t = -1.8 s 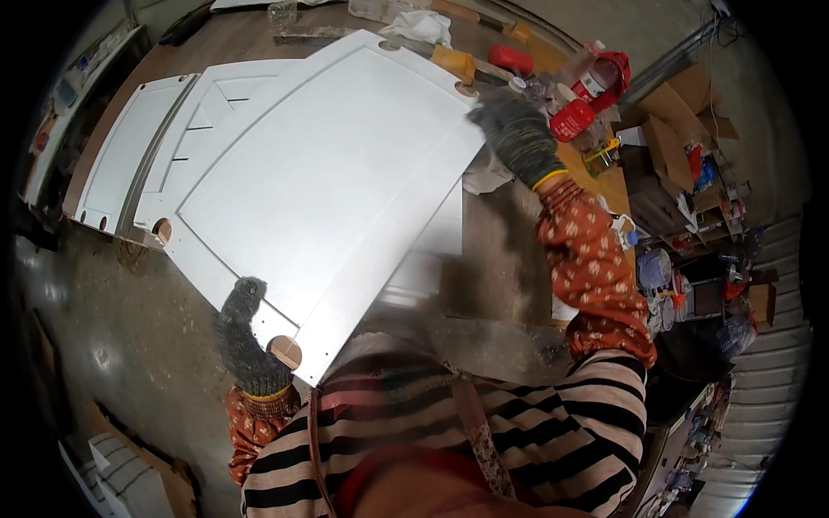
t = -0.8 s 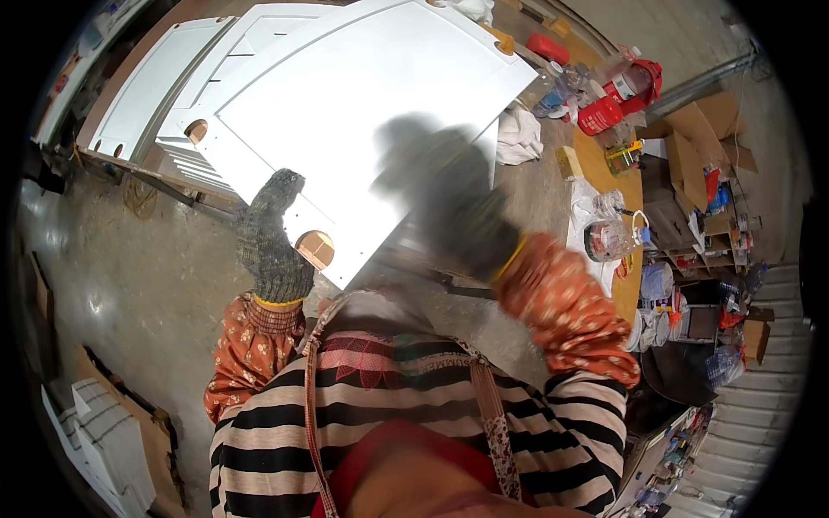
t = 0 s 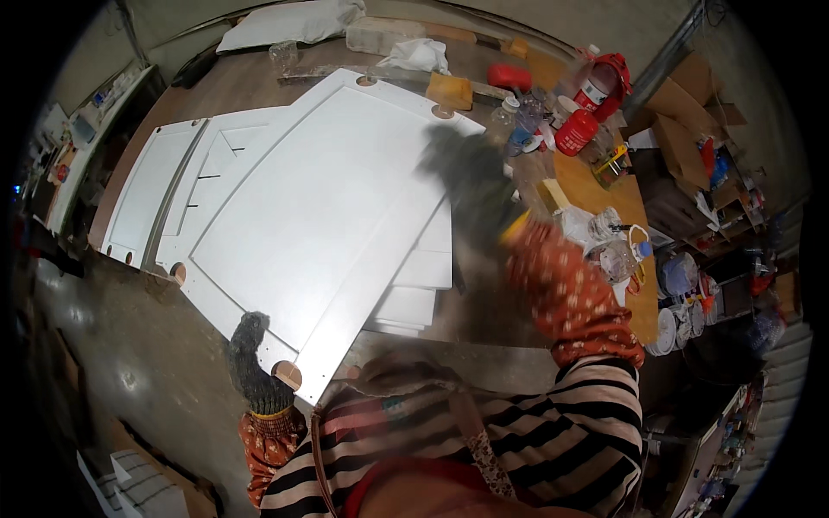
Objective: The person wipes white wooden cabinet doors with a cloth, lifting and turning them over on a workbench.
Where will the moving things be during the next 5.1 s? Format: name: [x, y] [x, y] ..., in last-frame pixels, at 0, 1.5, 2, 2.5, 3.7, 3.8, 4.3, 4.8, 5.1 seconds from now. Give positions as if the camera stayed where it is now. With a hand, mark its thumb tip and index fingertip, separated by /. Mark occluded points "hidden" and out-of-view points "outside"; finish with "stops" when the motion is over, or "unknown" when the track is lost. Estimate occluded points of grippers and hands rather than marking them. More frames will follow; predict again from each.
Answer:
white cabinet door with round hinge holes: [324, 214] [335, 240] [322, 206] [316, 205] [338, 201] [339, 204] [363, 208] [390, 226] [399, 227]
left hand: [268, 342]/[255, 313] [291, 335]/[271, 306] [310, 251]/[285, 217] [358, 265]/[351, 253] [357, 267]/[354, 247] [360, 266]/[357, 246] [364, 274]/[363, 255] [366, 288]/[370, 267] [360, 281]/[368, 263]
right hand: [430, 176]/[431, 158] [410, 254]/[396, 229] [449, 223]/[443, 202] [411, 190]/[400, 170] [435, 192]/[428, 161] [411, 254]/[399, 218] [410, 345]/[412, 313] [460, 288]/[484, 256] [452, 290]/[479, 250]

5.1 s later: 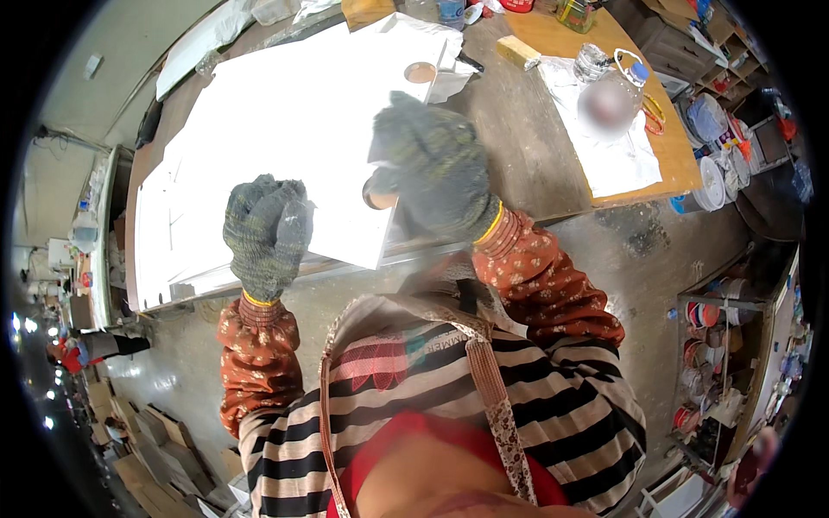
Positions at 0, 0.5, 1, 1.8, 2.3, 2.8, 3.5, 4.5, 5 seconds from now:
white cabinet door with round hinge holes: [306, 140] [299, 134] [309, 133] [312, 135] [303, 120] [272, 147] [248, 168] [268, 220] [258, 220]
small grey wiping pad: hidden [431, 149] [446, 65] [459, 55] [420, 72] [399, 172] hidden [278, 182] [269, 127]
left hand: [293, 207]/[293, 187] [287, 213]/[283, 192] [290, 218]/[286, 199] [275, 215]/[273, 201] [348, 248]/[319, 185] [241, 291]/[219, 281] [255, 281]/[238, 272] [209, 336]/[207, 322] [194, 332]/[192, 309]
right hand: [392, 173]/[394, 119] [409, 167]/[409, 123] [431, 82]/[426, 67] [461, 57]/[439, 41] [427, 71]/[419, 38] [403, 169]/[379, 127] [331, 209]/[303, 212] [270, 169]/[244, 170] [273, 141]/[250, 142]

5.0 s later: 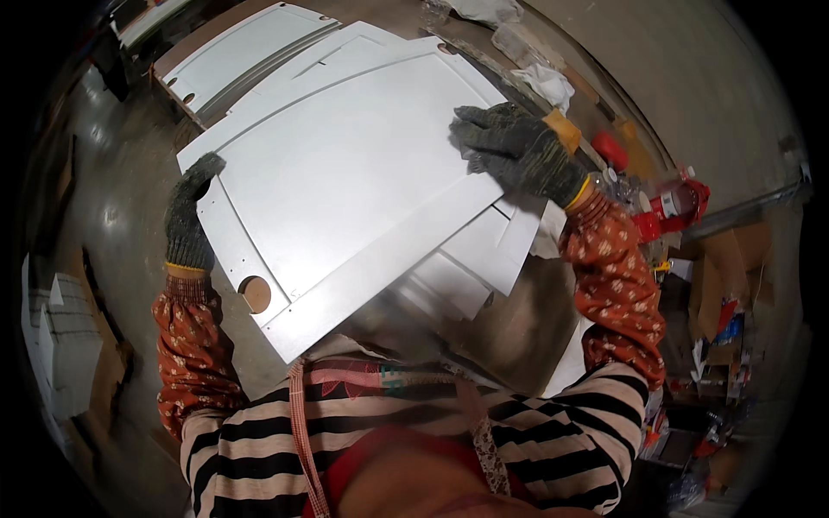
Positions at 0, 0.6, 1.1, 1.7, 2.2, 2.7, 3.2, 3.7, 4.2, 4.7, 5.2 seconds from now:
white cabinet door with round hinge holes: [352, 181] [360, 188] [352, 178] [352, 177] [364, 166] [372, 161] [370, 149] [376, 148] [372, 135] [378, 146] [406, 174]
small grey wiping pad: [471, 161] [292, 204] hidden hidden hidden hidden hidden hidden hidden hidden [470, 292]
left hand: [194, 185]/[215, 163] [196, 173]/[203, 147] [224, 164]/[213, 137] [223, 154]/[219, 127] [223, 146]/[224, 125] [231, 185]/[260, 164] [255, 200]/[259, 175] [276, 196]/[263, 165] [304, 184]/[296, 157] [325, 203]/[318, 167] [247, 226]/[289, 199]
right hand: [459, 172]/[445, 146] [294, 184]/[281, 170] [289, 252]/[265, 236] [321, 257]/[290, 239] [407, 200]/[402, 173] [478, 162]/[482, 144] [471, 144]/[483, 127] [516, 118]/[515, 118] [452, 200]/[451, 183] [358, 294]/[349, 259] [472, 307]/[487, 268]

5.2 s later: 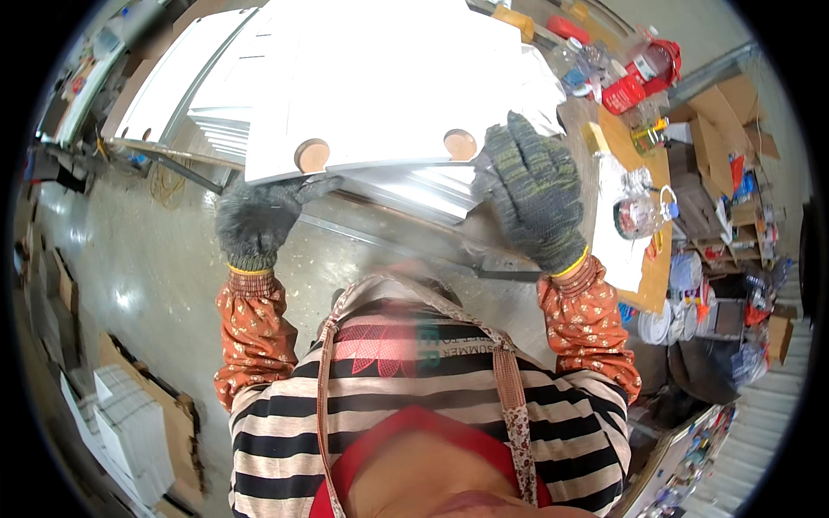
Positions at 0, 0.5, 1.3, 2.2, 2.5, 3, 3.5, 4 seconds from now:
white cabinet door with round hinge holes: [382, 71] [427, 87] [440, 72] [391, 63] [355, 68] [387, 84] [407, 87] [408, 87]
small grey wiping pad: [482, 163] hidden hidden [525, 109] hidden hidden hidden hidden
left hand: [249, 175]/[281, 139] [366, 186]/[353, 145] [375, 192]/[372, 163] [227, 165]/[274, 137] [307, 198]/[283, 172] [316, 204]/[298, 177] [324, 169]/[310, 142] [306, 138]/[315, 116]
right hand: [490, 178]/[489, 135] [399, 185]/[394, 149] [343, 222]/[345, 182] [520, 125]/[525, 96] [380, 216]/[359, 181] [419, 133]/[413, 93] [431, 125]/[422, 99] [515, 67]/[514, 50]

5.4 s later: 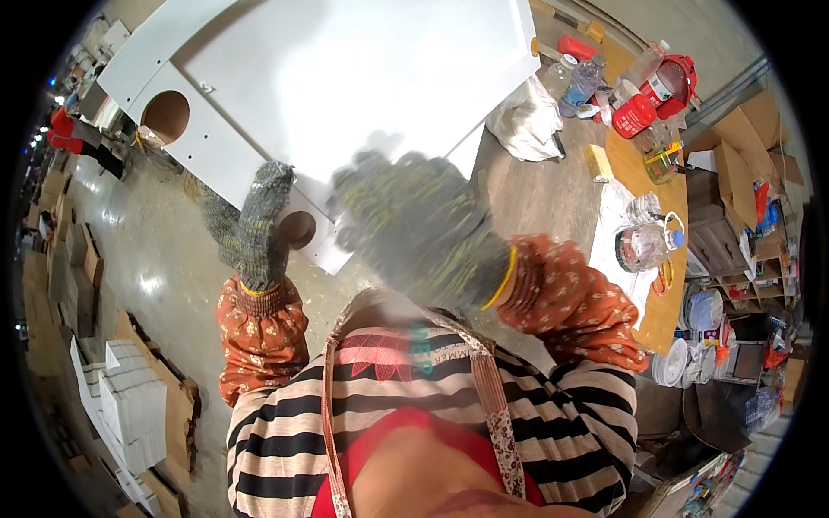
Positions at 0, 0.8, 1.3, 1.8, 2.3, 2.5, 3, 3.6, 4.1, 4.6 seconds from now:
white cabinet door with round hinge holes: [356, 84] [338, 84] [353, 111] [379, 95] [376, 91] [385, 83] [374, 87] [365, 98] [373, 95] [395, 94]
left hand: [287, 201]/[278, 176] [239, 195]/[245, 179] [222, 200]/[227, 174] [218, 147]/[216, 143] [432, 173]/[414, 116] [442, 173]/[428, 113] [430, 177]/[418, 114] [404, 187]/[400, 127] [414, 177]/[416, 127] [411, 182]/[419, 129]
right hand: [364, 208]/[373, 166] [484, 74]/[488, 69] [471, 113]/[475, 98] [520, 104]/[526, 84] [464, 116]/[463, 99] [471, 70]/[469, 62] [470, 59]/[470, 52] [463, 110]/[451, 86] [464, 175]/[477, 144] [483, 228]/[500, 203]

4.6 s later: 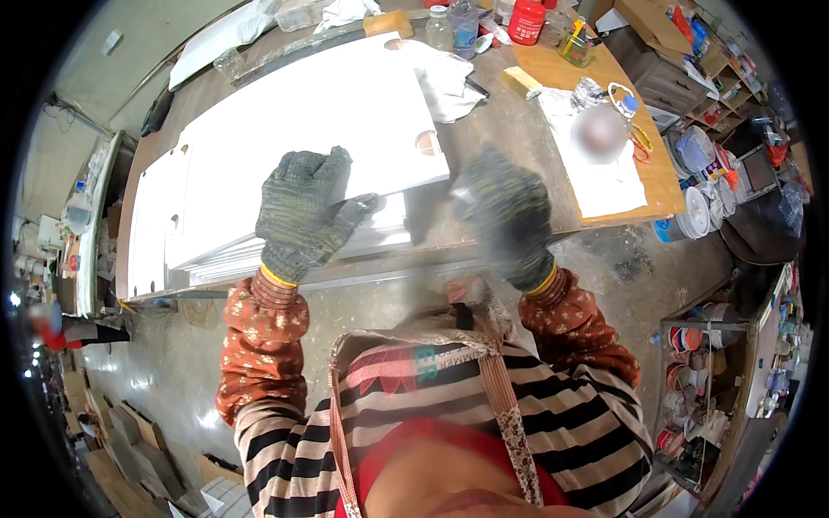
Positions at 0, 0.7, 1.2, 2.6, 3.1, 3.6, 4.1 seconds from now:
white cabinet door with round hinge holes: [304, 136] [311, 125] [320, 127] [336, 135] [326, 132] [337, 131] [321, 129]
small grey wiping pad: [462, 197] [469, 194] [454, 174] [439, 87] [441, 88] [442, 89] hidden
left hand: [365, 199]/[343, 152] [351, 205]/[337, 151] [391, 203]/[369, 144] [369, 218]/[365, 186] [357, 216]/[355, 203] [351, 226]/[353, 213] [351, 225]/[349, 211]
right hand: [450, 200]/[450, 169] [457, 200]/[459, 171] [448, 171]/[443, 144] [436, 119]/[419, 94] [420, 159]/[401, 140] [455, 85]/[445, 65] [393, 174]/[378, 151]

